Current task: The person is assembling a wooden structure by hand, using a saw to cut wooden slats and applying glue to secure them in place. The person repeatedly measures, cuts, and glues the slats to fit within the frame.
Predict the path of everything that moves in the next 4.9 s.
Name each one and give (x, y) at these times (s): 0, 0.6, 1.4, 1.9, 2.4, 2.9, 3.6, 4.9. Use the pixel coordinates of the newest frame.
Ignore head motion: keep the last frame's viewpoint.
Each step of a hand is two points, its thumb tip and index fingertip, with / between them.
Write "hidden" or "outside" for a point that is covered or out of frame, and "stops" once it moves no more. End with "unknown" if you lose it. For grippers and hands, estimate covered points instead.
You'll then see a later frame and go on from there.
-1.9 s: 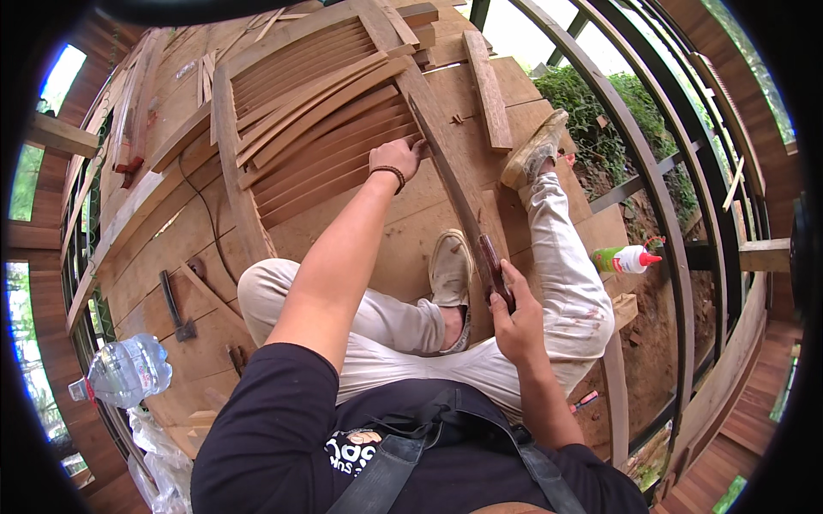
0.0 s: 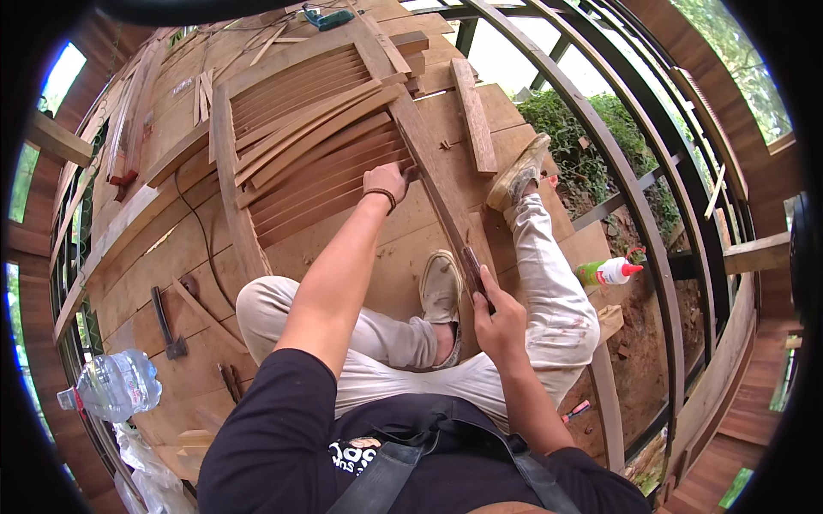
hand saw with dark red handle: (458, 242) (453, 220) (454, 224) (447, 217) (453, 227) (453, 227) (466, 245) (470, 244)
left hand: (414, 164)/(403, 165) (409, 165)/(402, 166) (407, 165)/(395, 162) (401, 177)/(397, 167) stops
right hand: (481, 297)/(485, 268) (473, 277)/(477, 247) (471, 282)/(475, 253) (464, 272)/(470, 242) (474, 287)/(480, 259) (474, 291)/(481, 262) (489, 308)/(495, 277) (494, 303)/(498, 275)

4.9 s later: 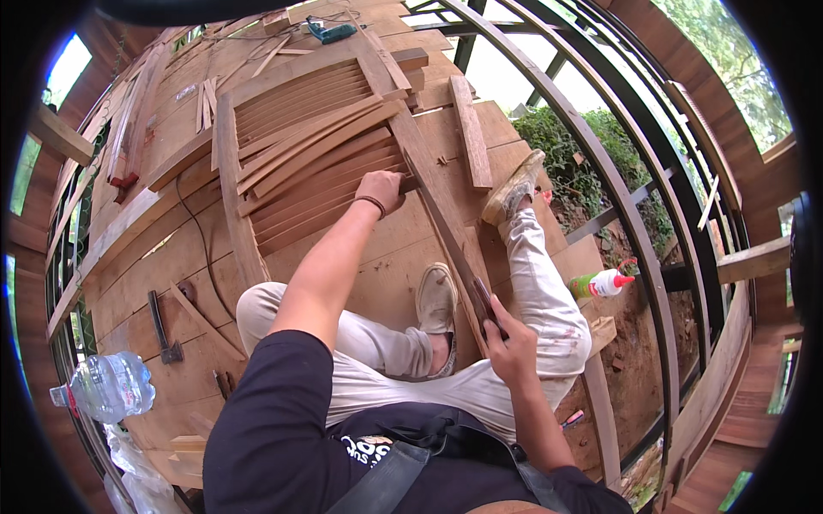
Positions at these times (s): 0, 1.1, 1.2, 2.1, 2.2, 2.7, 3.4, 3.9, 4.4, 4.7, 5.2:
hand saw with dark red handle: (464, 263) (462, 261) (462, 261) (461, 266) (466, 269) (497, 217) (438, 161) (431, 187) (425, 213) stops
thin wooden slat: (327, 221) (318, 216) (319, 216) (317, 218) (319, 218) (319, 216) (319, 226) (338, 224) (345, 219) (343, 226) (347, 226)
left hand: (401, 197)/(398, 183) (396, 196)/(394, 184) (398, 198)/(395, 186) (396, 195)/(391, 185) (396, 193)/(393, 182) (399, 195)/(393, 179) (388, 207)/(392, 173) (400, 208)/(404, 181) (404, 209)/(402, 207) (382, 193)/(386, 193) (389, 195)/(394, 195)
right hand: (487, 320)/(491, 293) (482, 318)/(487, 291) (482, 324)/(488, 297) (483, 328)/(489, 301) (484, 326)/(489, 300) (498, 270)/(508, 243) (454, 197)/(452, 177) (455, 200)/(450, 195) (433, 176)/(457, 163) (416, 183)/(459, 172) (422, 183)/(464, 172)

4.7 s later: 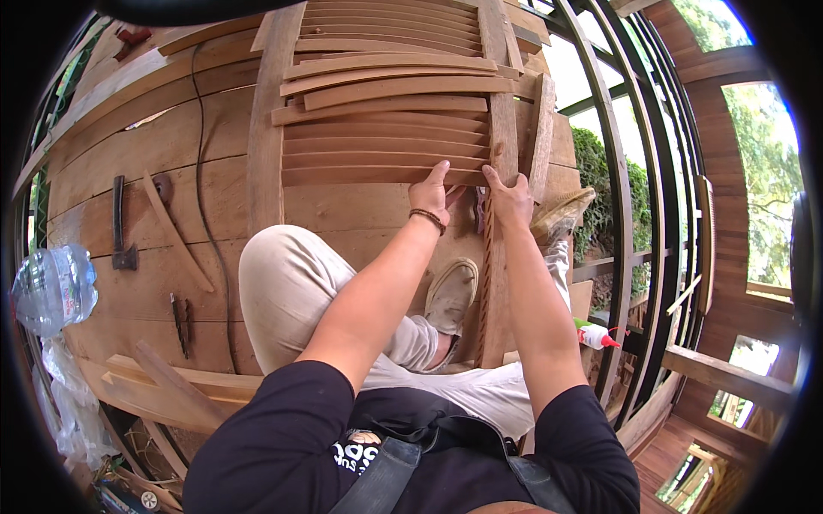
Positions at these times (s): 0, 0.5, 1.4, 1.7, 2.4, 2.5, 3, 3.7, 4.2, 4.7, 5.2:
left hand: (445, 161)/(444, 161) (450, 166)/(452, 167) (422, 160)/(425, 167) (423, 162)/(426, 166) (424, 159)/(425, 163) (424, 159)/(426, 163) (428, 159)/(431, 165) (343, 155)/(352, 164) (347, 156)/(354, 168) (343, 150)/(353, 157) (461, 245)/(451, 245)
right hand: (484, 169)/(522, 176) (488, 171)/(525, 177) (473, 193)/(523, 185) (474, 194)/(522, 183) (474, 192)/(521, 184) (475, 192)/(521, 185) (478, 193)/(525, 181) (467, 186)/(469, 167) (471, 189)/(472, 169) (471, 186)/(473, 163) (496, 276)/(524, 260)

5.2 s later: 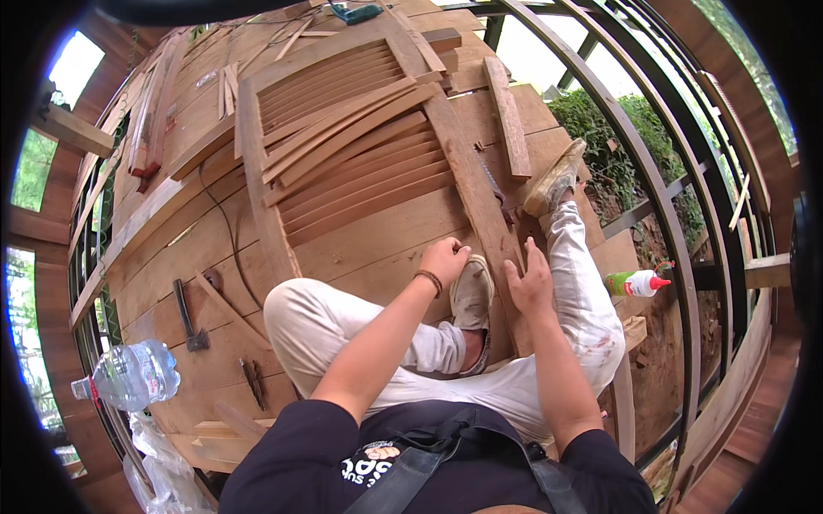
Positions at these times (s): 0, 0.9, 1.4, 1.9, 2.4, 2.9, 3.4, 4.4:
left hand: (465, 246)/(459, 251) (471, 231)/(467, 231) (435, 158)/(432, 153) (434, 158)/(436, 153) (426, 187)/(421, 187) (348, 198)/(359, 200) (351, 202)/(364, 208) (313, 219)/(332, 238)
right hand: (506, 262)/(529, 236) (499, 256)/(515, 245) (496, 246)/(510, 240) (497, 242)/(509, 243) (499, 241)/(512, 250) (504, 241)/(517, 245) (504, 242)/(520, 248) (361, 226)/(350, 214)

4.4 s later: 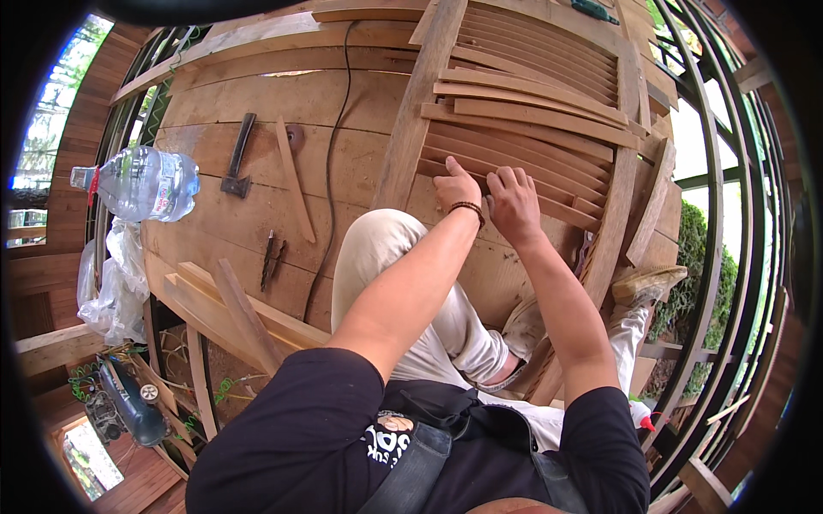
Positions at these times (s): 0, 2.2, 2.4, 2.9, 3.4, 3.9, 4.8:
left hand: (446, 154)/(447, 181) (510, 176)/(515, 183) (508, 179)/(514, 185) (513, 175)/(515, 183) (515, 176)/(512, 185) (517, 176)/(511, 185) (503, 173)/(501, 181)
right hand: (490, 197)/(490, 180) (543, 209)/(545, 194) stops

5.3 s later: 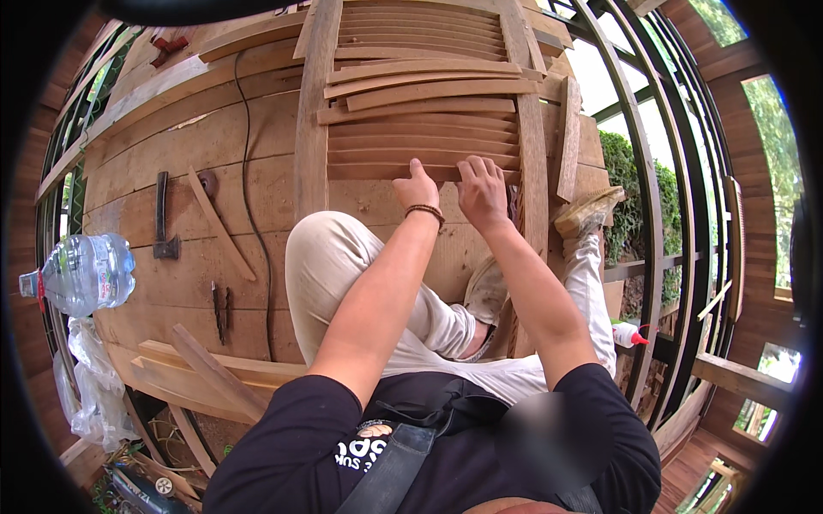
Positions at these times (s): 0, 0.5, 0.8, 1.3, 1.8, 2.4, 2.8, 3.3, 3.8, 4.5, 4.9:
green and white glue bottle with red nozzle: (625, 335) (625, 335) (625, 335) (625, 335) (625, 335) (625, 335) (609, 324) (650, 326) (490, 236) (369, 145) (451, 205)
thin wooden slat: (423, 172) (423, 169) (422, 169) (422, 170) (423, 168) (414, 156) stops
left hand: (412, 157)/(409, 171) (411, 154)/(412, 163) (412, 156)/(415, 163) (416, 152)/(413, 162) (417, 154)/(416, 164) (434, 159)/(434, 164) (447, 189)/(442, 197) (467, 204)/(464, 206) (457, 227)/(474, 213) (367, 160)/(369, 138) (481, 236)/(495, 176)
right hand: (461, 181)/(460, 167) (461, 177)/(459, 162) (461, 179)/(460, 161) (463, 179)/(461, 161) (464, 178)/(463, 159) (564, 286)/(568, 290) (606, 327)/(622, 339) (650, 325)/(659, 329) (513, 273)/(503, 250) (448, 272)/(457, 255) (457, 211)/(476, 178)

